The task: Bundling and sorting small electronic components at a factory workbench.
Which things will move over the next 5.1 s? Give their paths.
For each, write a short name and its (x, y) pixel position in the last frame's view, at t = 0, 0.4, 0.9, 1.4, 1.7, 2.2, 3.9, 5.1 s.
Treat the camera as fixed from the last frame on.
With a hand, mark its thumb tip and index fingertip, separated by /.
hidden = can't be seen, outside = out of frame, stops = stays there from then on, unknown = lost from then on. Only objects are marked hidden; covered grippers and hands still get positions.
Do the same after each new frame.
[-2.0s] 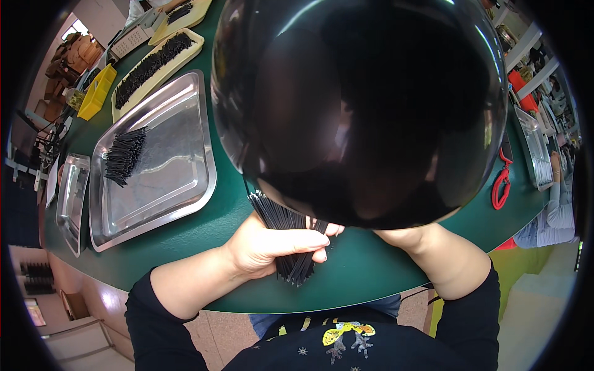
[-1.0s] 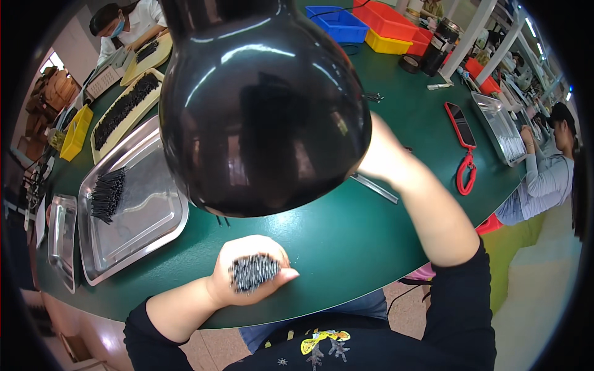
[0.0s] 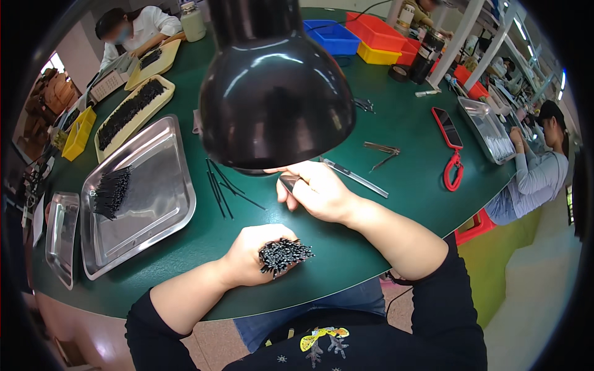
bundle of black wires: (283, 256) (260, 220) (253, 227) (260, 233) (258, 233) (258, 230) (256, 230) (261, 230)
small metal blade tool: (290, 184) hidden hidden hidden hidden hidden hidden (312, 220)
left hand: (296, 256)/(294, 247) (287, 224)/(284, 222) (278, 221)/(282, 224) (281, 232)/(286, 227) (283, 231)/(284, 224) (281, 234)/(289, 220) (280, 225)/(284, 217) (285, 218)/(277, 216)
right hand: (294, 188)/(271, 176) (305, 185)/(296, 194) (300, 203)/(289, 200) (295, 213)/(284, 203) (297, 214)/(288, 210) (304, 193)/(296, 202) (291, 230)/(275, 212) (328, 230)/(308, 217)

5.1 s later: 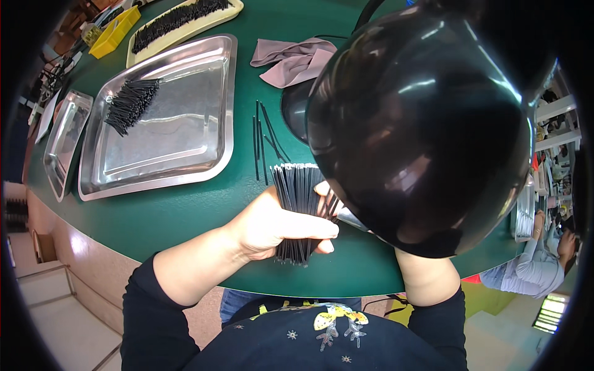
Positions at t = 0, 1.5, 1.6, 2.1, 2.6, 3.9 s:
small metal blade tool: (348, 216) hidden hidden hidden hidden (367, 225)
left hand: (329, 212)/(320, 204) (322, 219)/(319, 217) (321, 218)/(319, 217) (324, 223)/(319, 222) (330, 224)/(319, 219) (334, 223)/(324, 217)
right hand: (359, 235)/(346, 211) (374, 251)/(361, 228) (376, 244)/(362, 222) (374, 239)/(361, 217) (375, 234)/(361, 212) (374, 232)/(358, 211)

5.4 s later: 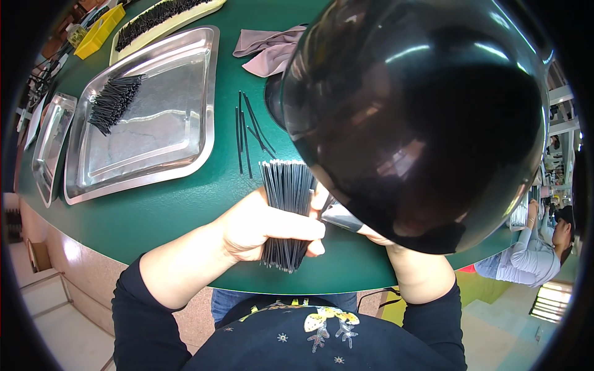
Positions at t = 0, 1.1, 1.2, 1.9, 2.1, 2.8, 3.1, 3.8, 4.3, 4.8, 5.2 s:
bundle of black wires: (287, 213) (286, 204) (283, 199) (289, 210) (285, 204) (286, 210) (288, 210) (284, 209) (287, 209) (286, 209) (264, 220)
small metal blade tool: (342, 217) (332, 201) (332, 202) (334, 207) hidden hidden hidden hidden hidden hidden hidden
left hand: (321, 226)/(322, 202) (325, 212)/(318, 208) (321, 206)/(313, 201) (322, 218)/(319, 208) (321, 213)/(314, 205) (322, 224)/(315, 219) (325, 226)/(318, 217) (318, 223)/(318, 210) (324, 223)/(318, 209) (320, 222)/(314, 213) (306, 222)/(308, 219)
right hand: (375, 215)/(358, 192) (384, 219)/(366, 198) (383, 217)/(366, 197) (386, 210)/(369, 189) (385, 207)/(367, 186) (397, 216)/(380, 195) (413, 212)/(397, 192) (407, 200)/(389, 180) (398, 198)/(380, 177) (394, 202)/(376, 182) (377, 161)/(360, 137)

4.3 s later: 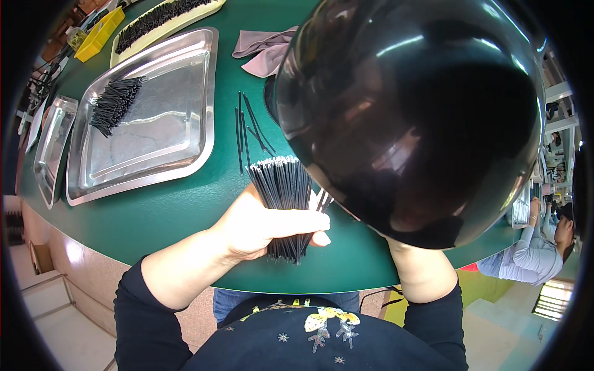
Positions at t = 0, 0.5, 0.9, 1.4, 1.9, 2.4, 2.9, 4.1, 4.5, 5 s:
bundle of black wires: (286, 209) (285, 209) (263, 221) (297, 240) (252, 212) (285, 248) (285, 246) (281, 253) stops
left hand: (323, 223)/(316, 209) (319, 221)/(312, 213) (306, 222)/(307, 219) (306, 233)/(314, 227) (304, 209)/(305, 217) (318, 220)/(319, 221) (304, 231)/(311, 216) (308, 222)/(315, 196) (301, 231)/(312, 186) (301, 206)/(321, 182)
right hand: (398, 196)/(379, 176) (394, 201)/(376, 180) (376, 159)/(359, 136) (418, 93)/(422, 96) (413, 91)/(413, 74) (337, 195)/(322, 164) (343, 204)/(344, 147) (350, 201)/(342, 175) (347, 193)/(341, 179) (358, 198)/(355, 163)

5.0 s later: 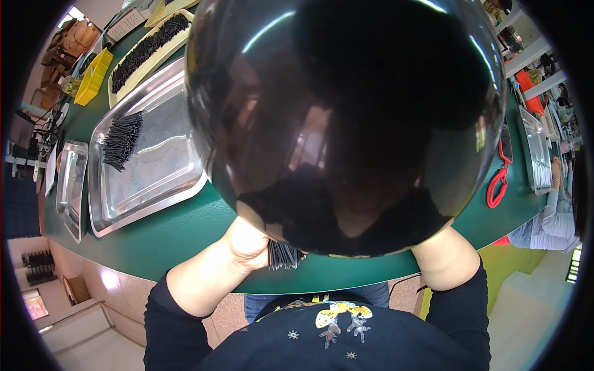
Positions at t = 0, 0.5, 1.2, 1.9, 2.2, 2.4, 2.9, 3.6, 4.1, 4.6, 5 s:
left hand: (298, 208)/(319, 181) (286, 239)/(313, 189) (312, 220)/(318, 188) (313, 216)/(317, 197) (304, 232)/(319, 190) (295, 238)/(320, 184) (302, 237)/(320, 198) (314, 220)/(318, 197) (309, 227)/(317, 190) (308, 235)/(325, 195) (313, 234)/(323, 187)
right hand: (356, 191)/(345, 157) (327, 205)/(312, 171) (344, 215)/(320, 176) (356, 212)/(344, 138) (353, 220)/(357, 142) (349, 219)/(364, 144) (362, 232)/(369, 133) (346, 218)/(352, 141) (343, 206)/(343, 191) (332, 235)/(316, 198) (332, 212)/(324, 156)

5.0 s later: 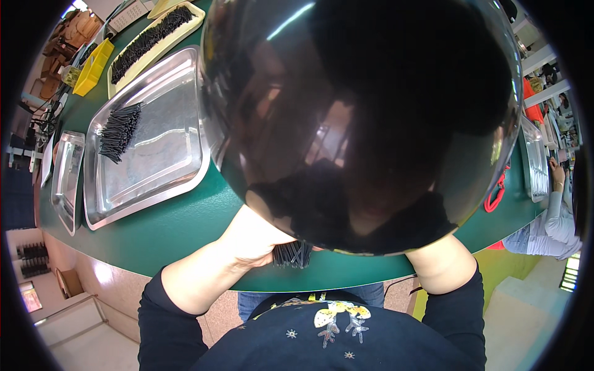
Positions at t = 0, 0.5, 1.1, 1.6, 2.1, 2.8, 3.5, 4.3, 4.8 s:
left hand: (314, 231)/(325, 184) (318, 233)/(327, 192) (323, 222)/(325, 191) (303, 241)/(326, 195) (320, 228)/(330, 179) (306, 224)/(308, 225) (307, 220)/(311, 207) (309, 228)/(318, 190) (308, 238)/(319, 209)
right hand: (335, 210)/(328, 153) (355, 225)/(360, 146) (362, 206)/(359, 158) (340, 203)/(317, 163) (353, 207)/(344, 195) (327, 232)/(311, 166) (342, 235)/(334, 151) (354, 206)/(355, 111) unknown

